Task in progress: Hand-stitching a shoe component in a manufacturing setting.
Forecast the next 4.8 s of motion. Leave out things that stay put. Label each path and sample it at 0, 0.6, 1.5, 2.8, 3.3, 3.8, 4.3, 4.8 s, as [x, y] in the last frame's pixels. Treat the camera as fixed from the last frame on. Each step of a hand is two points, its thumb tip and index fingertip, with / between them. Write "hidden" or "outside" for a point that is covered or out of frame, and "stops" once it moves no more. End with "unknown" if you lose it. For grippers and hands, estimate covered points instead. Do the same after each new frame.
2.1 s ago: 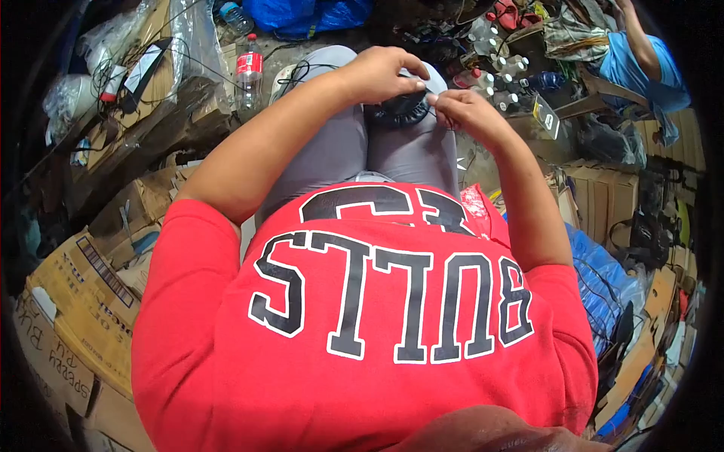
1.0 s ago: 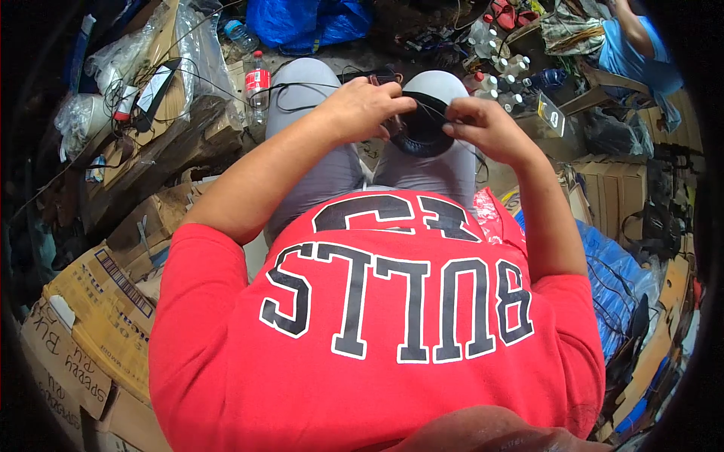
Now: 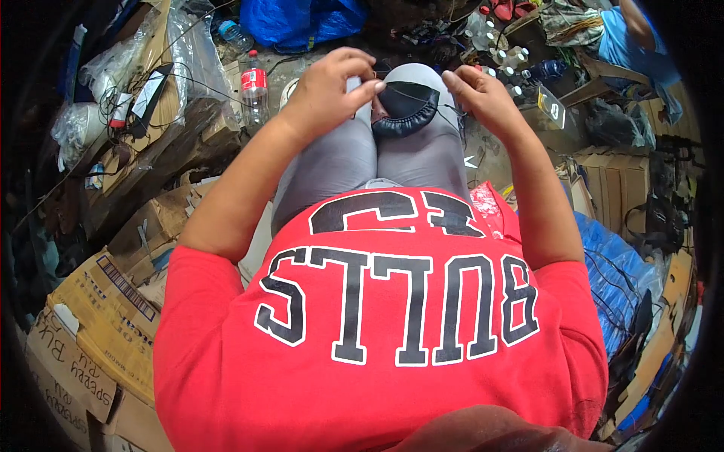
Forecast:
long black stitching thread with needles: [413, 94] [442, 124] [439, 116] [433, 108] stops
left hand: [377, 85]/[366, 81] [438, 111]/[429, 105] [415, 96]/[427, 95] [423, 106]/[434, 104] [385, 85]/[402, 81] [401, 104]/[416, 99] [401, 104]/[414, 103] [412, 106]/[422, 105]
right hand: [442, 77]/[454, 96] [452, 132]/[465, 144] [460, 114]/[449, 105] [447, 118]/[437, 110] [448, 126]/[440, 112] [452, 125]/[438, 114] [454, 123]/[439, 115] [447, 123]/[433, 112]

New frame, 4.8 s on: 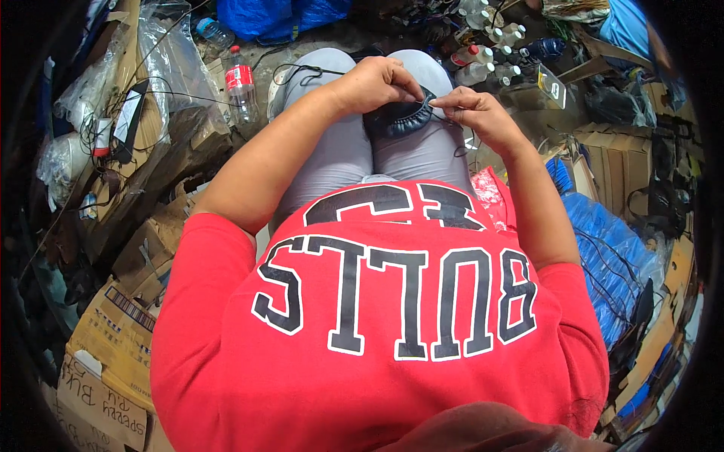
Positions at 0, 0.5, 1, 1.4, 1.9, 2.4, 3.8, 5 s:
long black stitching thread with needles: [428, 105] [422, 99] [423, 103] [429, 99] [429, 101] [448, 110] [448, 129] [411, 101]
left hand: [409, 100]/[419, 98] [405, 101]/[412, 91] [408, 100]/[408, 92] [400, 94]/[399, 87] [387, 93]/[385, 90] [407, 102]/[410, 101] [214, 24]/[242, 49] [334, 88]/[318, 104]
right hand: [446, 116]/[432, 105] [439, 113]/[428, 99] [431, 107]/[432, 103] [443, 106]/[446, 106] [455, 106]/[458, 107] [492, 90]/[490, 92] [540, 65]/[529, 85] [431, 113]/[437, 123]

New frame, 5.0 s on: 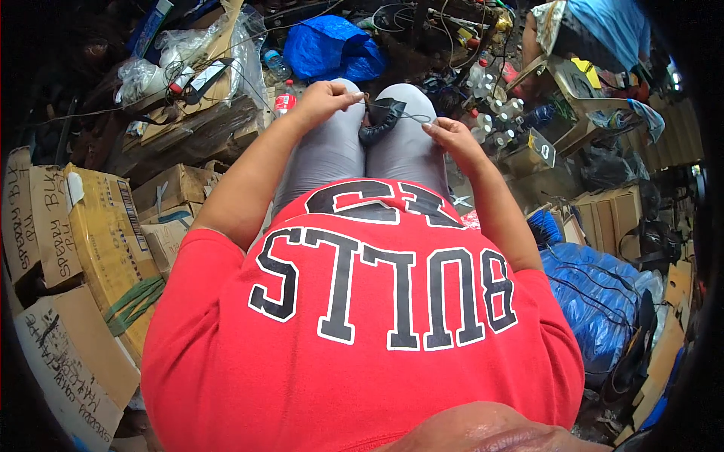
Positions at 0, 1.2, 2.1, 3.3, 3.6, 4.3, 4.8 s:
black and brown leather shoe upper: [381, 119] [380, 123] [380, 132] [383, 123] [383, 123] [392, 123] [408, 130]
long black stitching thread with needles: [409, 116] [407, 120] [403, 130] [413, 124] [420, 126] [388, 133] [315, 133]
left hand: [358, 98]/[345, 110] [398, 118]/[398, 118] [388, 129]/[405, 129] [322, 45]/[312, 68] [314, 64]/[313, 82] [376, 150]/[378, 133] [399, 170]/[401, 151]
right hand: [424, 126]/[428, 138] [419, 123]/[414, 117] [421, 127]/[411, 127] [482, 114]/[480, 142] [476, 137]/[461, 149] [399, 112]/[412, 118] [432, 152]/[444, 159]

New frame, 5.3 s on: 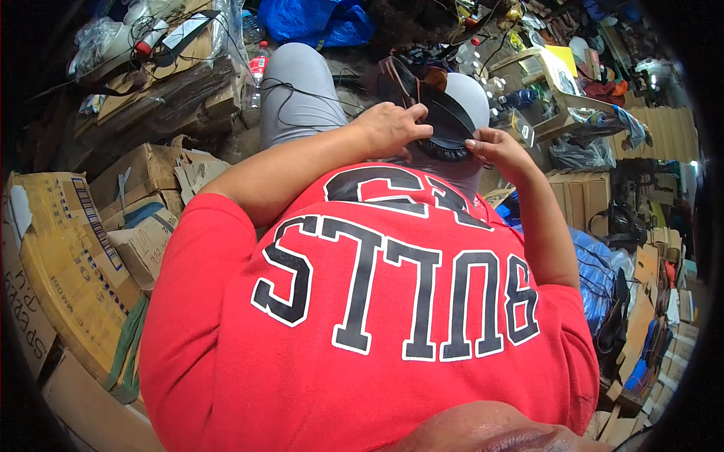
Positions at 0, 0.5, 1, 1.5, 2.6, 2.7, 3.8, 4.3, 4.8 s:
black and brown leather shoe upper: [439, 121] [433, 133] [419, 87] [409, 98] [401, 99] stops
long black stitching thread with needles: [303, 98] [292, 103] [290, 98] [333, 79] [437, 90] [438, 90] [428, 98] stops
left hand: [413, 153]/[418, 135] [398, 156]/[416, 143] [387, 103]/[400, 89] [399, 115]/[401, 104] [418, 87]/[419, 88] [418, 87]/[421, 89] [423, 93]/[425, 95] [419, 94]/[423, 94] [417, 98]/[424, 96]
right hand: [466, 143]/[474, 151] [462, 144]/[472, 156] [453, 93]/[458, 101] [422, 92]/[425, 100] [466, 98]/[464, 100] [461, 100]/[455, 97] [447, 103]/[439, 98] [443, 103]/[436, 99] [440, 110]/[431, 103]

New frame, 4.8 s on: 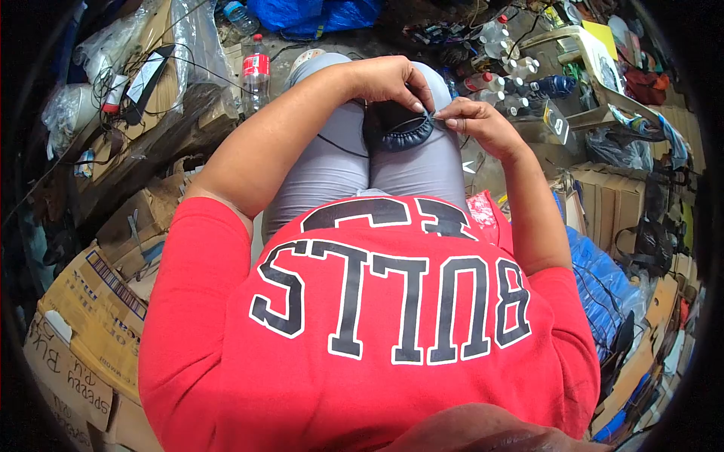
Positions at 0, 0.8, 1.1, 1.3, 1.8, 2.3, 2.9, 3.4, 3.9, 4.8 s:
long black stitching thread with needles: [430, 118] [417, 121] [422, 119] [422, 119] [422, 120] [417, 116] [421, 115] [444, 123] [418, 106] [398, 120]
left hand: [417, 114]/[428, 108] [374, 125]/[383, 120] [391, 112]/[403, 108] [390, 114]/[404, 110] [396, 114]/[408, 111] [392, 118]/[402, 108] [392, 111]/[386, 108] [410, 114]/[413, 109] [400, 115]/[401, 110] [299, 118]/[306, 118]
right hand: [447, 126]/[436, 117] [444, 142]/[433, 127] [447, 130]/[433, 121] [446, 128]/[432, 121] [445, 132]/[431, 121] [435, 130]/[425, 114] [440, 121]/[441, 117] [475, 112]/[478, 113] [437, 123]/[433, 121] [502, 135]/[486, 132]

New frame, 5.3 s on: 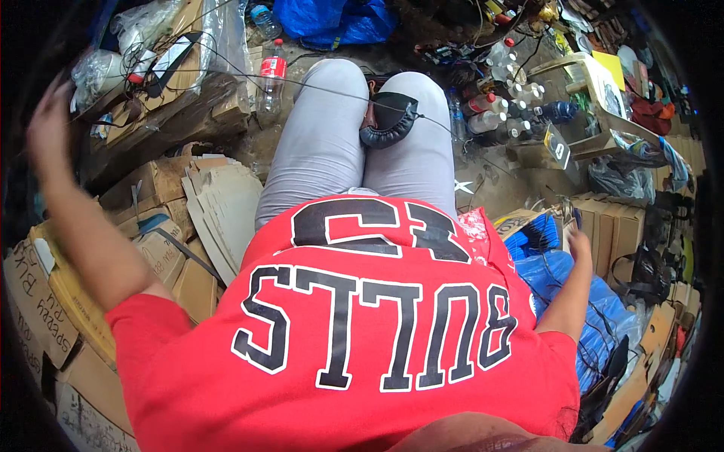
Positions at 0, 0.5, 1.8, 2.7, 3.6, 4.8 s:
long black stitching thread with needles: [390, 110] [384, 109] [412, 122] [386, 111] [387, 110] [307, 117]
right hand: [557, 211]/[560, 208] [430, 124]/[433, 137] [422, 133]/[417, 125] [424, 127]/[422, 120] [483, 121]/[478, 104] [419, 130]/[434, 141]

